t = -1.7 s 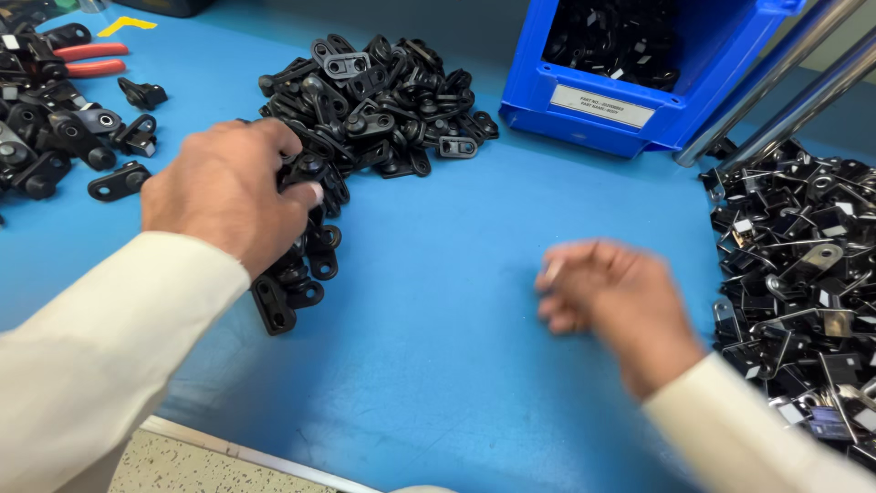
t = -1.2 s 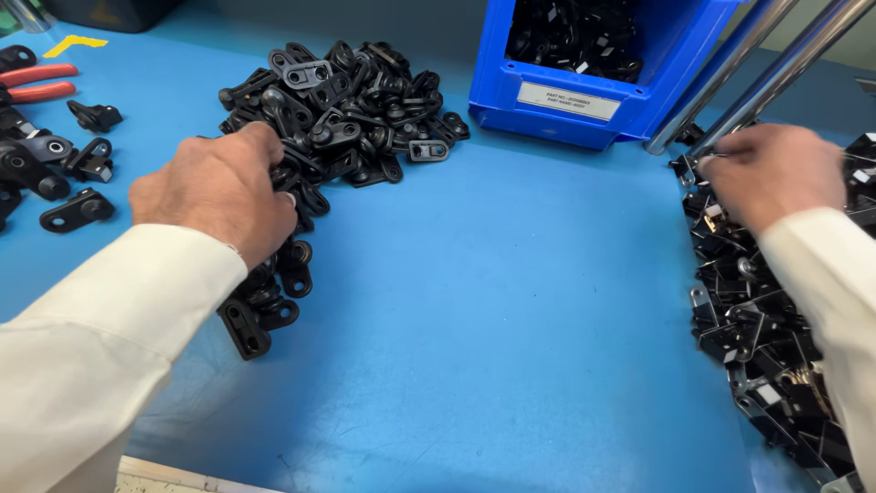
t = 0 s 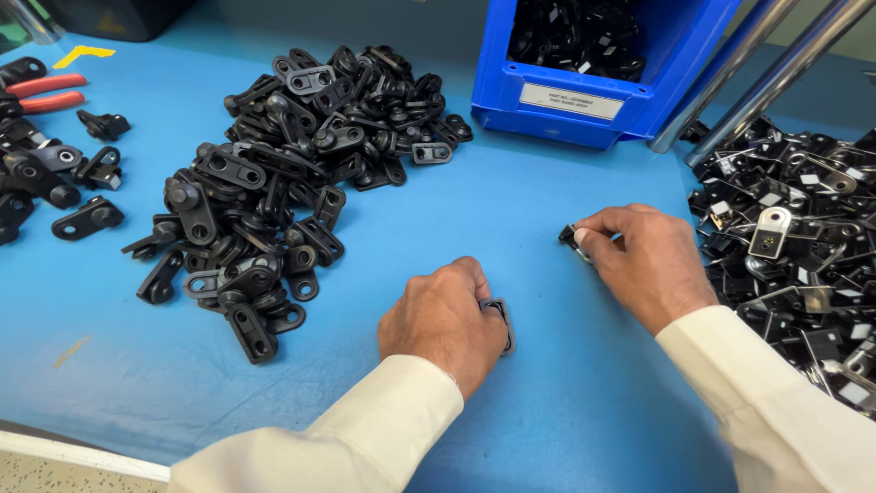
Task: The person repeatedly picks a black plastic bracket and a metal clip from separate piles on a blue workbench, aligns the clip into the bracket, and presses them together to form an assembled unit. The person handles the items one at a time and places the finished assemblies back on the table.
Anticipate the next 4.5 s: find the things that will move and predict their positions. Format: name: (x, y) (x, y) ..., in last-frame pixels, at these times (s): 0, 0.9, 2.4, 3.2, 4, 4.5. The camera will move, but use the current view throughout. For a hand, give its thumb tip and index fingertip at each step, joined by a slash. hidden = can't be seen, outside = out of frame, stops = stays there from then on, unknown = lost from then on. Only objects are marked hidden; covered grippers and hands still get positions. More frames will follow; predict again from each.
black plastic bracket: (498, 326) (507, 330) (500, 305) (508, 308) (524, 333) (520, 307)
metal clip with white pad: (578, 242) (520, 308) (506, 306) (519, 307) (524, 323) (521, 304)
left hand: (484, 321)/(477, 311) (488, 312)/(488, 319) (507, 322)/(483, 273) (514, 326)/(514, 283) (536, 335)/(522, 300) (531, 317)/(524, 278)
right hand: (582, 240)/(584, 230) (516, 319)/(521, 298) (521, 297)/(511, 299) (544, 302)/(541, 315) (545, 306)/(529, 328) (544, 308)/(541, 308)

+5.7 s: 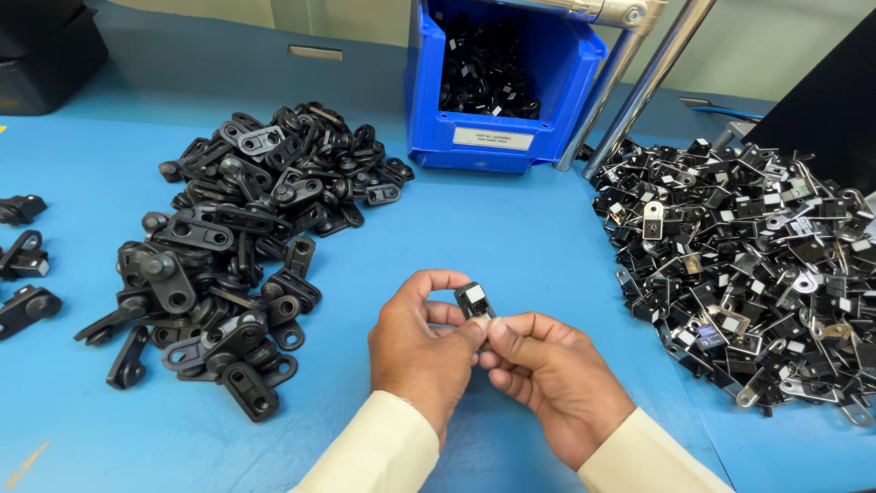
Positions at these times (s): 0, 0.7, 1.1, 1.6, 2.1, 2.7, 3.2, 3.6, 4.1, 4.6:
black plastic bracket: (475, 307) (466, 316) (462, 339) (469, 318) (458, 304) (463, 303) (468, 320) (465, 334) (432, 315) (449, 316)
metal clip with white pad: (478, 305) (464, 317) (469, 345) hidden hidden (469, 302) (475, 336) (469, 342) (435, 319) (456, 316)
left hand: (487, 316)/(470, 288) (483, 319)/(452, 292) (482, 342)/(476, 334) (483, 311)/(480, 313) (478, 296)/(460, 285) (478, 299)/(457, 294) (476, 312)/(465, 327) (463, 303)/(466, 322) (418, 292)/(425, 315) (436, 305)/(441, 313)
right hand: (499, 324)/(492, 333) (493, 326)/(486, 334) (494, 335)/(489, 341) (487, 317)/(483, 330) (486, 318)/(472, 325) (483, 311)/(472, 320) (477, 312)/(472, 328) (478, 320)/(471, 337) (444, 362)/(440, 309) (475, 336)/(460, 300)

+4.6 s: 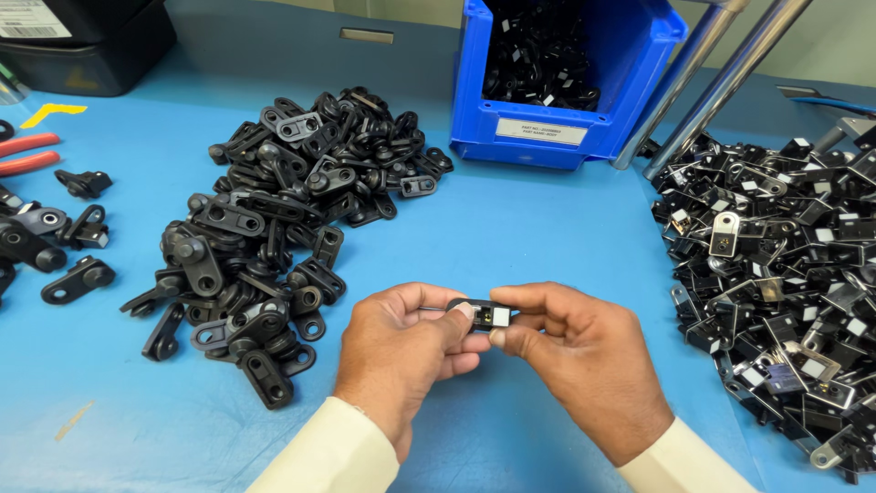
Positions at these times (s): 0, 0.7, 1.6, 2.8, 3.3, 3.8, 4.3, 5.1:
black plastic bracket: (479, 315) (498, 268) hidden hidden hidden hidden hidden hidden
metal clip with white pad: (486, 316) (504, 266) hidden hidden hidden hidden hidden hidden
black plastic bracket: hidden hidden hidden (431, 228) (514, 350) (511, 347) (507, 344) hidden
metal clip with white pad: hidden hidden hidden (567, 297) (565, 299) (524, 327) (522, 332) (529, 344)
left hand: (466, 303)/(471, 312) (494, 284)/(483, 257) (295, 108)/(291, 84) (430, 210)/(429, 212) (504, 318)/(490, 323) (496, 332)/(483, 335) (497, 333)/(483, 352) (498, 347)/(499, 340)
right hand: (505, 339)/(493, 299) (532, 276)/(519, 253) (543, 333)/(536, 308) (551, 307)/(552, 282) (551, 311)/(557, 276) (520, 343)/(529, 304) (519, 345)/(529, 314) (521, 351)/(522, 329)

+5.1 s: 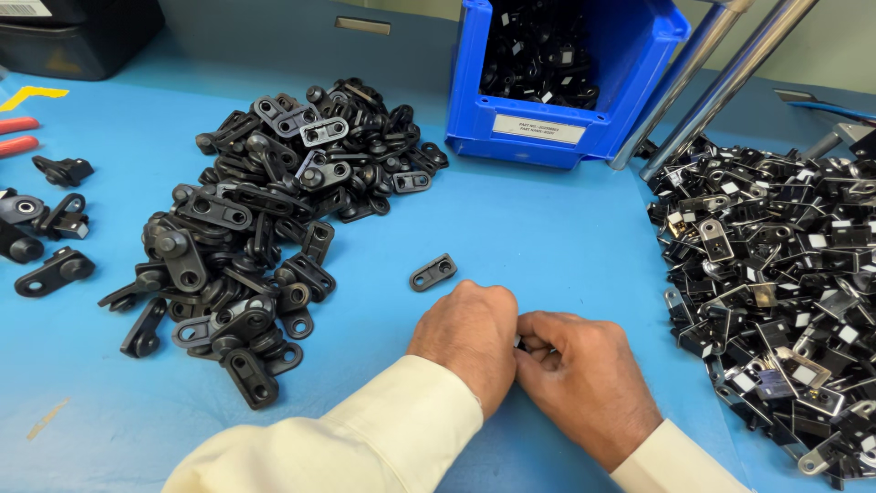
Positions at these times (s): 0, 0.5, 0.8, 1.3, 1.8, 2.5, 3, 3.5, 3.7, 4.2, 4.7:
black plastic bracket: hidden hidden hidden (498, 322) (496, 313) (503, 334) (507, 342) (501, 314) (509, 328) (507, 299) (510, 303)
metal clip with white pad: (521, 344) (515, 335) (511, 330) (505, 322) (500, 312) (509, 328) (509, 335) (504, 311) (514, 322) (508, 296) (511, 305)
left hand: (490, 347)/(491, 340) (493, 369)/(497, 351) (493, 365)/(499, 349) (510, 340)/(502, 297) (487, 338)/(477, 318) (510, 345)/(507, 304) (517, 354)/(514, 317) (508, 330)/(502, 291) (510, 344)/(515, 299) (504, 312)/(494, 275) (506, 310)/(495, 282)
right hand: (513, 351)/(514, 329) (514, 342)/(507, 327) (516, 344)/(513, 334) (519, 313)/(509, 314) (505, 310)/(498, 308) (524, 314)/(521, 334) (527, 329)/(520, 342) (508, 345)/(508, 336) (523, 336)/(516, 349) (516, 332)/(506, 325) (535, 316)/(525, 318)

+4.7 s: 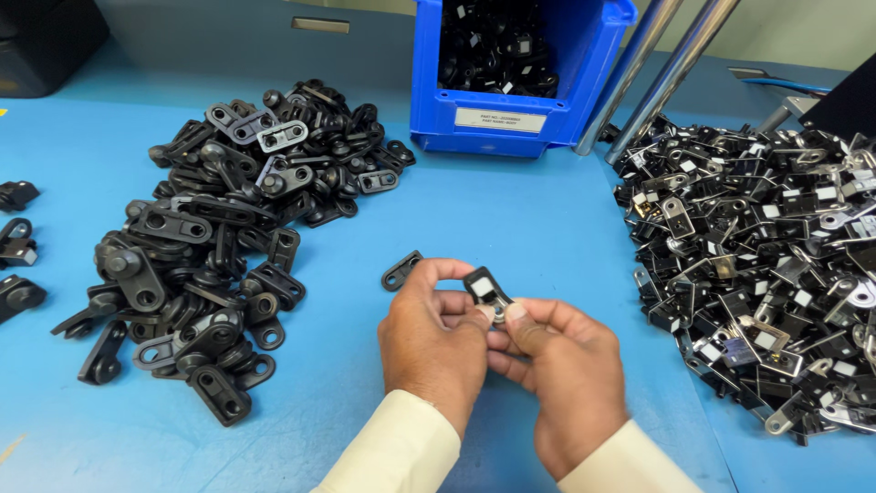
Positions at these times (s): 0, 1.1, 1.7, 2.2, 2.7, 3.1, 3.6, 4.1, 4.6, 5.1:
black plastic bracket: (489, 296) (491, 296) (491, 295) (503, 302) (497, 304) (507, 293) (505, 279) (518, 270) (534, 280) (493, 230)
metal clip with white pad: (490, 297) (506, 298) hidden hidden (506, 304) (514, 290) (510, 276) (517, 265) (542, 273) (498, 226)
left hand: (485, 303)/(472, 275) (500, 287)/(506, 284) (507, 288)/(493, 279) (529, 293)/(518, 297) (505, 303)/(498, 295) (522, 292)/(513, 295) (519, 274)/(507, 273) (497, 262)/(517, 274) (532, 308)/(516, 268) (454, 328)/(447, 302)
right hand: (515, 307)/(505, 309) (528, 301)/(514, 298) (520, 304)/(507, 302) (525, 298)/(511, 310) (522, 309)/(508, 313) (527, 300)/(511, 318) (528, 302)/(509, 296) (563, 252)/(540, 272) (570, 266)/(548, 273) (528, 217)/(518, 212)

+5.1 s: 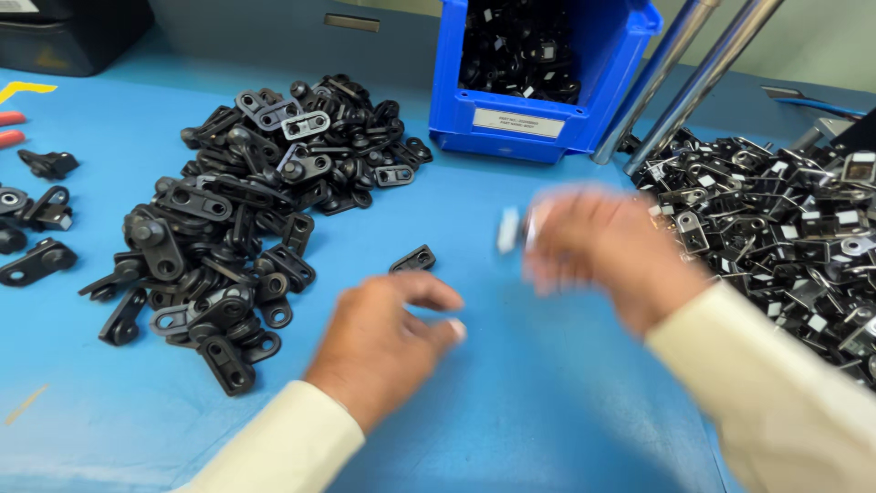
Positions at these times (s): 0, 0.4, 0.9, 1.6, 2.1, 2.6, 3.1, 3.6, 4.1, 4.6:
black plastic bracket: (412, 263) (418, 263) (450, 307) (477, 332) (490, 341) (490, 340) (488, 336) (488, 324) (480, 322) (469, 312)
metal clip with white pad: hidden hidden (663, 182) (547, 268) (511, 314) (503, 325) (497, 334) (497, 321) (486, 324) (470, 308)
left hand: (458, 326)/(453, 300) (430, 272)/(419, 243) (451, 297)/(442, 293) (464, 315)/(453, 324) (468, 324)/(460, 335) (472, 331)/(462, 347) (473, 337)/(463, 338) (487, 341)/(485, 311) (474, 331)/(462, 313) (478, 321)/(463, 291)
right hand: (541, 222)/(531, 216) (628, 263)/(621, 248) (643, 201)/(661, 179) (532, 272)/(543, 261) (506, 328)/(510, 314) (498, 337)/(510, 308) (497, 349)/(497, 314) (499, 319)/(498, 318) (499, 316)/(496, 318) (506, 296)/(497, 305)

